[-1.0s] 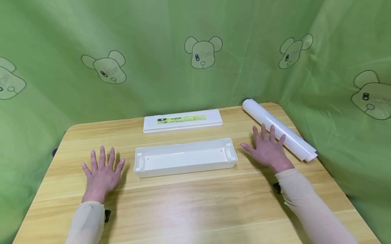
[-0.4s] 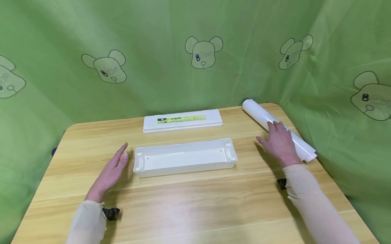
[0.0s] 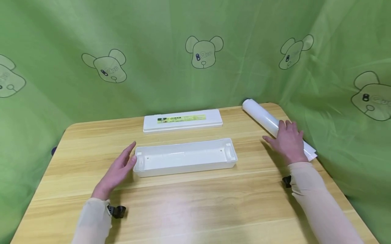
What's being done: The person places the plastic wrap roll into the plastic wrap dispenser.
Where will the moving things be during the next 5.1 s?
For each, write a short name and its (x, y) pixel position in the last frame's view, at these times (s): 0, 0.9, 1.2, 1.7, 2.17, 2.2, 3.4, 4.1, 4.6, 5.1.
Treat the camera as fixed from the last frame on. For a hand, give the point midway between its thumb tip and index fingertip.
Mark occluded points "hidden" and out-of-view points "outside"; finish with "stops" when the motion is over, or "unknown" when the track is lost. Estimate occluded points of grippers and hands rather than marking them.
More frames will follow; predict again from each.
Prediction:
plastic wrap roll: (278, 129) (278, 129) (278, 128) (278, 128) (279, 127) (279, 127) (275, 124) (266, 123) (258, 122) (251, 120)
left hand: (147, 149) (154, 156) unknown
right hand: (281, 130) (290, 135) (290, 136) (289, 135) (289, 133) (290, 133) (286, 128) (278, 127) (271, 126) (265, 124)

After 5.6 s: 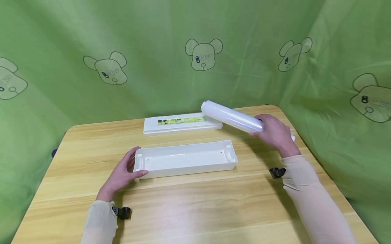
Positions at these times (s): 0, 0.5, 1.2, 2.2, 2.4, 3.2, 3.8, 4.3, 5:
plastic wrap roll: (247, 122) (240, 123) (230, 121) (221, 124) (218, 125) (211, 128) (209, 132) (205, 135) (198, 140)
right hand: (261, 126) (255, 125) (247, 124) (237, 126) (235, 127) (230, 129) (228, 131) (225, 134) (218, 139)

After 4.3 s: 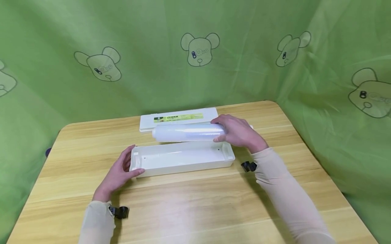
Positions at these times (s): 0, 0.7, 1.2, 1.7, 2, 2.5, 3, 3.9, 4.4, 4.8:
plastic wrap roll: (202, 133) (195, 138) (190, 140) (187, 145) (185, 146) (184, 148) (182, 152) (181, 155) stops
right hand: (222, 132) (215, 136) (212, 139) (208, 142) (207, 143) (205, 146) (203, 149) (201, 152) stops

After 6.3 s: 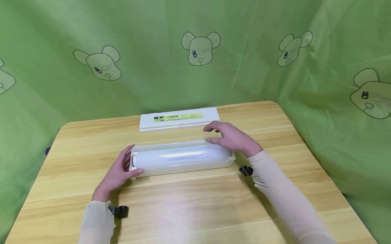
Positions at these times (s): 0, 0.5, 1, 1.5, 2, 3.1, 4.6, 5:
right hand: (214, 134) (222, 125) (220, 119) (221, 115) (221, 113) (221, 116) (224, 118) (224, 118)

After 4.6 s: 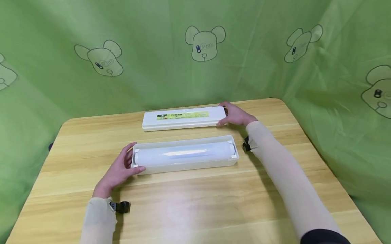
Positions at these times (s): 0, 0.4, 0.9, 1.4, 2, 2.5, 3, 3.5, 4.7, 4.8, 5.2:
white dispenser lid with green label: (184, 117) (184, 116) (185, 116) (185, 117) (185, 117) (186, 117) (187, 120) (187, 120) (185, 121) (185, 121) (184, 125)
left hand: (151, 154) (150, 154) (150, 154) (150, 154) (150, 154) (150, 154) (150, 154) (151, 154) (140, 135) (141, 133) (148, 129)

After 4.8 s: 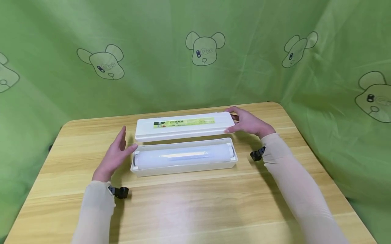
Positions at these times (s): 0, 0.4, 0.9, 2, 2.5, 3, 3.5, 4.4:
white dispenser lid with green label: (185, 124) (184, 127) (183, 127) (182, 129) (181, 131) (181, 133) (181, 136) (182, 143)
left hand: (142, 135) (149, 131) (149, 131) (148, 133) (147, 135) (146, 137) (145, 140) (146, 148)
right hand: (234, 121) (233, 123) (232, 123) (234, 124) (234, 126) (235, 128) (236, 131) (237, 138)

